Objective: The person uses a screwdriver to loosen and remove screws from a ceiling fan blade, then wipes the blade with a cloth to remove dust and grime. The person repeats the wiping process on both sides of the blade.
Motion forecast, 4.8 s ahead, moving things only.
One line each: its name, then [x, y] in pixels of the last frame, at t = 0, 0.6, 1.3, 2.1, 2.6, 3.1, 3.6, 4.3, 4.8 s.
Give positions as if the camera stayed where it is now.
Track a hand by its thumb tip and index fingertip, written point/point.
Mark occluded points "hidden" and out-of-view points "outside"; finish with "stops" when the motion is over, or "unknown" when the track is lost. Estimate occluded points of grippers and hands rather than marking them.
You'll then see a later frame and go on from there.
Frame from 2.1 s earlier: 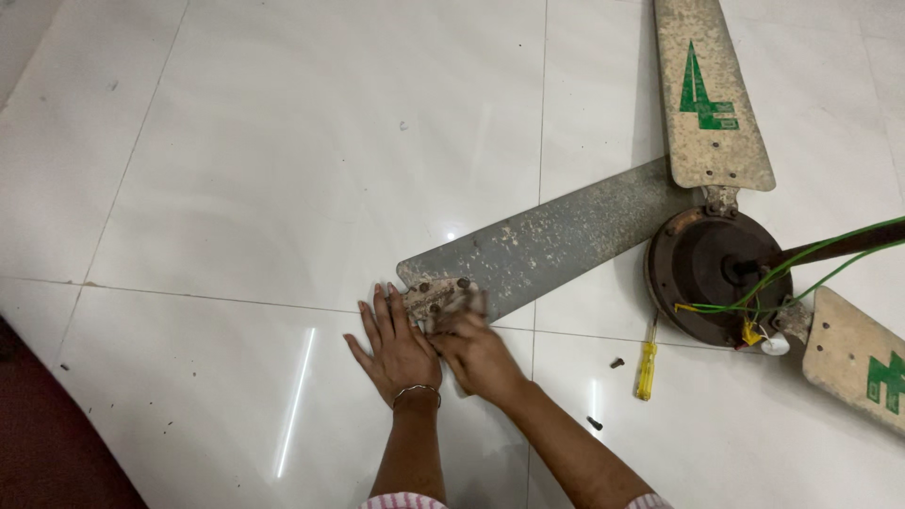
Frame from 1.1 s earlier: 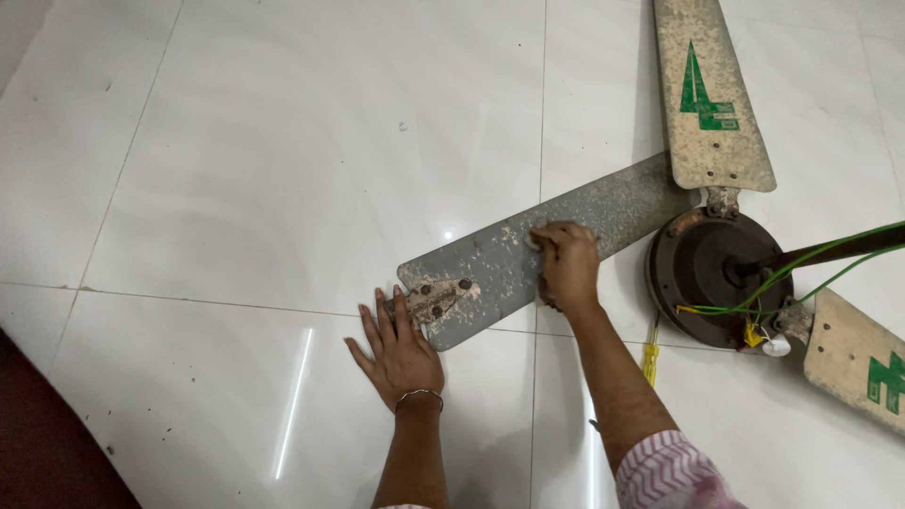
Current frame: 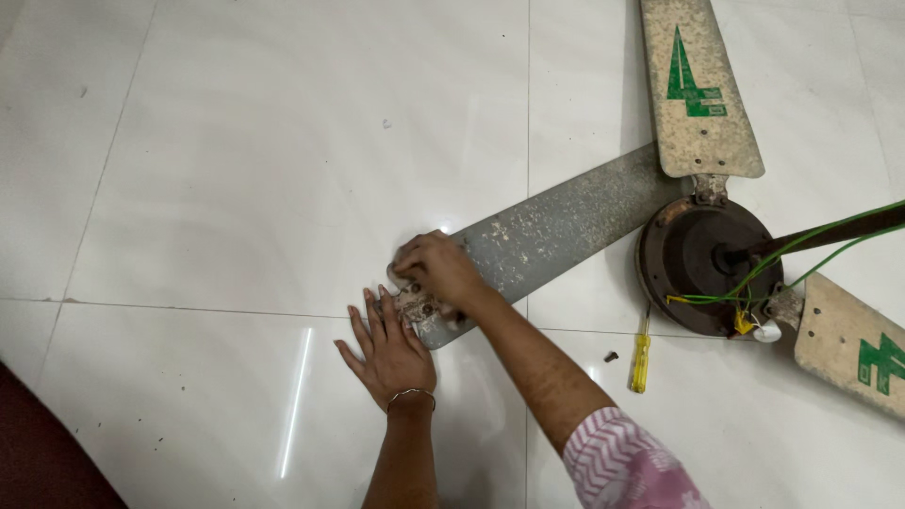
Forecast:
detached fan blade with green logo and grey back: [534, 239] [531, 240] [530, 237] [529, 238] [528, 237] [526, 238] [520, 239] [433, 268] [435, 266]
brown and white striped cloth: [430, 271] [455, 295] [456, 336] [503, 248] [461, 268] [502, 232] [527, 224] [458, 242] [560, 193]
right hand: [405, 275]/[400, 269] [444, 322]/[425, 306] [436, 346]/[436, 329] [485, 241]/[475, 236] [430, 280]/[413, 269] [491, 242]/[476, 231] [495, 236]/[497, 208] [446, 265]/[426, 243] [543, 207]/[531, 178]

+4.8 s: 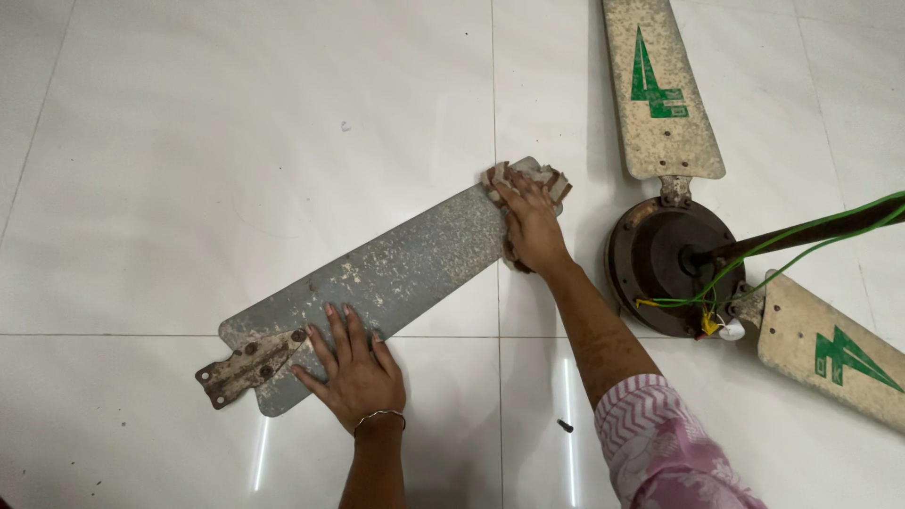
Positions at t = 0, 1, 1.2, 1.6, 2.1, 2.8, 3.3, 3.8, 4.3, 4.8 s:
detached fan blade with green logo and grey back: [400, 277] [399, 256] [447, 216] [426, 224] [436, 231] [472, 274] [476, 271] [473, 271] [469, 270] [471, 264]
brown and white striped cloth: [527, 198] [562, 165] [621, 159] [603, 186] [464, 199] [505, 247] [506, 248] [474, 264] [504, 278] [370, 295]
left hand: [373, 337]/[346, 307] [380, 340]/[318, 326] [380, 337]/[312, 329] [381, 334]/[308, 329] [381, 333]/[321, 319] [323, 338]/[258, 334] [347, 286]/[294, 284] [274, 295]/[285, 293] [225, 317]/[278, 283] [234, 315]/[285, 289]
right hand: [511, 213]/[497, 182] [587, 129]/[585, 119] [641, 127]/[653, 132] [628, 173]/[631, 145] [412, 240]/[419, 189] [476, 269]/[475, 236] [477, 268]/[475, 235] [438, 280]/[439, 255] [473, 285]/[468, 279] [355, 307]/[331, 288]

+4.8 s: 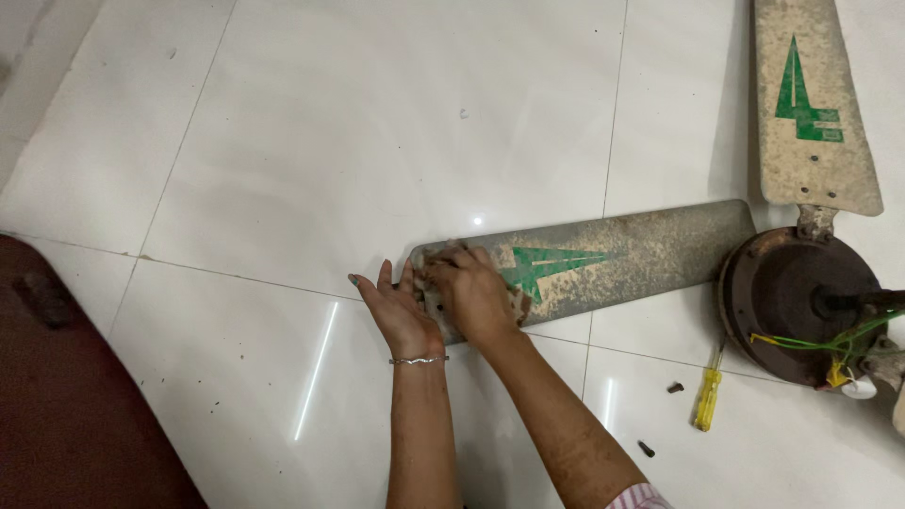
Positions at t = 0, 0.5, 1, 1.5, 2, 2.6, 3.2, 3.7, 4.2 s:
detached fan blade with green logo and grey back: [574, 266] [581, 269] [577, 267] [572, 265] [573, 264] [510, 294] [509, 299] [503, 299] [502, 301]
brown and white striped cloth: [467, 280] [458, 278] [511, 300] [608, 303] [558, 277] [523, 279] [562, 283] [667, 276] [578, 269]
left hand: [351, 277]/[388, 261] [351, 276]/[393, 260] [478, 266]/[446, 254] [506, 283]/[439, 255] [508, 285]/[441, 257] [476, 327]/[460, 274] [500, 352]/[468, 276] [496, 343]/[466, 272] [493, 348]/[459, 276]
right hand: [451, 289]/[432, 268] [443, 285]/[418, 264] [472, 315]/[472, 291] [586, 294]/[578, 285] [535, 279]/[525, 276] [493, 288]/[484, 250] [537, 292]/[523, 266] [643, 289]/[627, 279] [550, 285]/[549, 272]

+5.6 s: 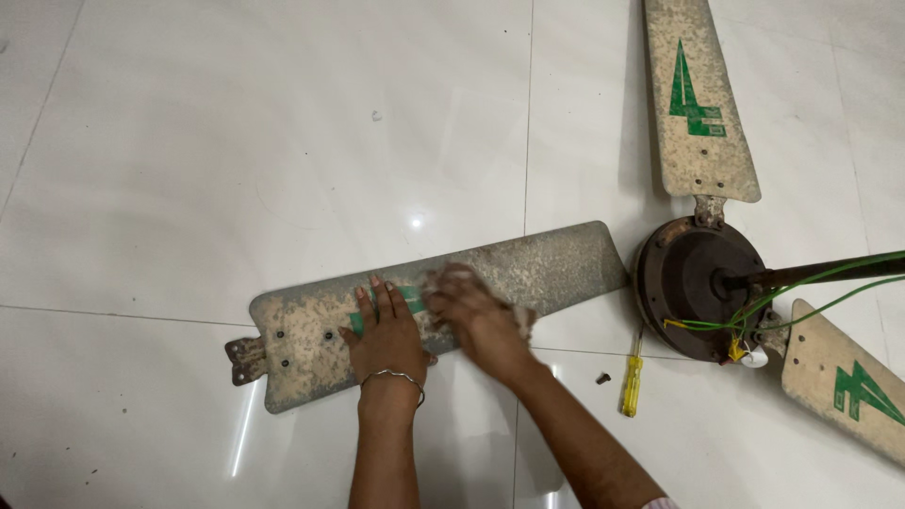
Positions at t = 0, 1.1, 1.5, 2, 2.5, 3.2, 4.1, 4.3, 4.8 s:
detached fan blade with green logo and grey back: [436, 310] [479, 283] [463, 276] stops
brown and white striped cloth: [472, 300] [582, 266] [485, 265] [534, 260] [571, 273] [612, 242] [549, 275] [589, 262] [490, 280]
left hand: [421, 359]/[388, 287] [420, 332]/[384, 293] stops
right hand: [453, 308]/[435, 294] [563, 271]/[561, 238] [462, 274]/[448, 241] [513, 269]/[498, 240] [558, 284]/[535, 253] [588, 233]/[614, 206] [522, 280]/[533, 242] [562, 268]/[573, 237] [458, 279]/[464, 245]

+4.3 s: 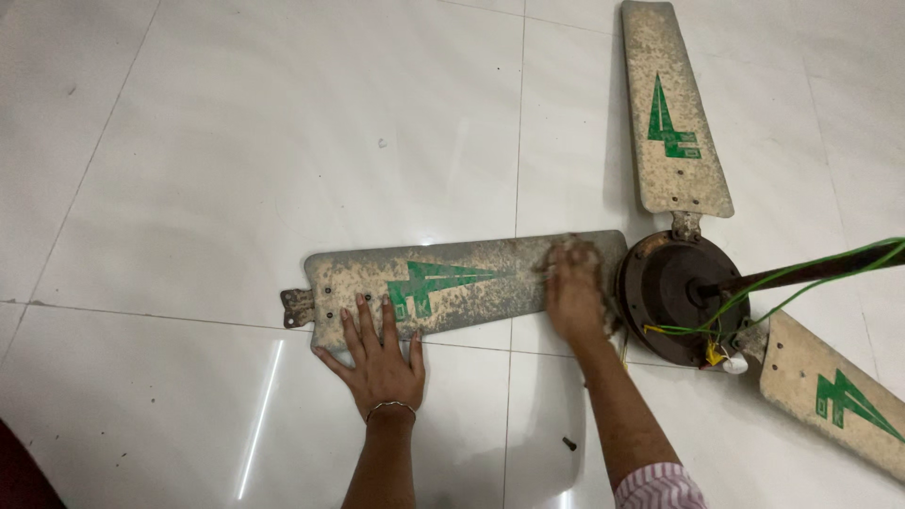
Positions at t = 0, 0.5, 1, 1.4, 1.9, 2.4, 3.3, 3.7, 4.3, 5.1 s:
brown and white striped cloth: [578, 274] [485, 289] [597, 259] [446, 286] [601, 255] [480, 285] [600, 259] [485, 293] [592, 262] [472, 286]
right hand: [553, 280]/[564, 251] [456, 287]/[462, 257] [573, 244]/[602, 220] [409, 298]/[413, 259] [572, 246]/[600, 221] [444, 302]/[442, 266] [574, 248]/[606, 227] [447, 303]/[459, 269] [558, 252]/[590, 228] [438, 305]/[426, 270]

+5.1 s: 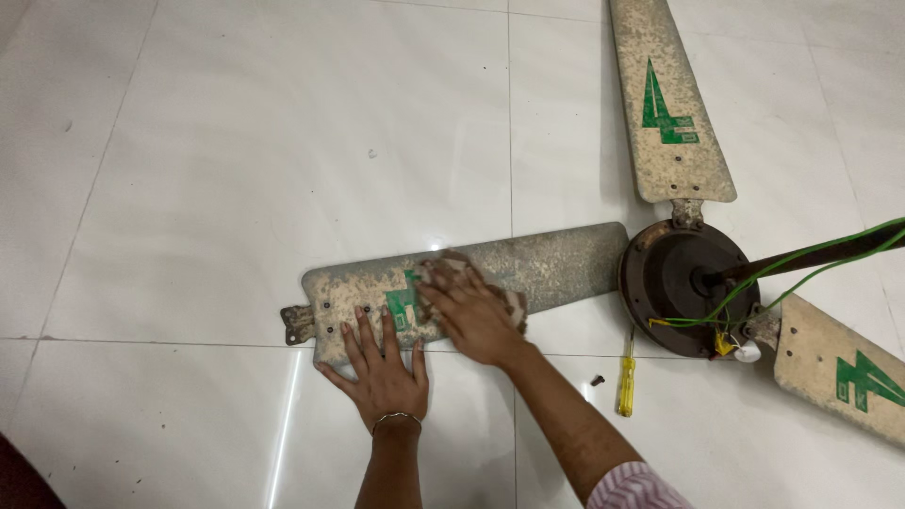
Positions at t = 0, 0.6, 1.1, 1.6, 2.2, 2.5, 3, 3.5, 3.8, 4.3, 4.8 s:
brown and white striped cloth: [468, 291] [501, 279] [597, 252] [590, 256] [566, 267] [590, 260] [510, 299] [581, 259] stops
right hand: [436, 312]/[420, 278] [470, 272]/[489, 236] [569, 242]/[595, 214] [558, 255]/[581, 223] [535, 276]/[546, 243] [559, 249]/[594, 222] [469, 303]/[483, 273] [549, 249]/[607, 225] [545, 250]/[597, 227] stops

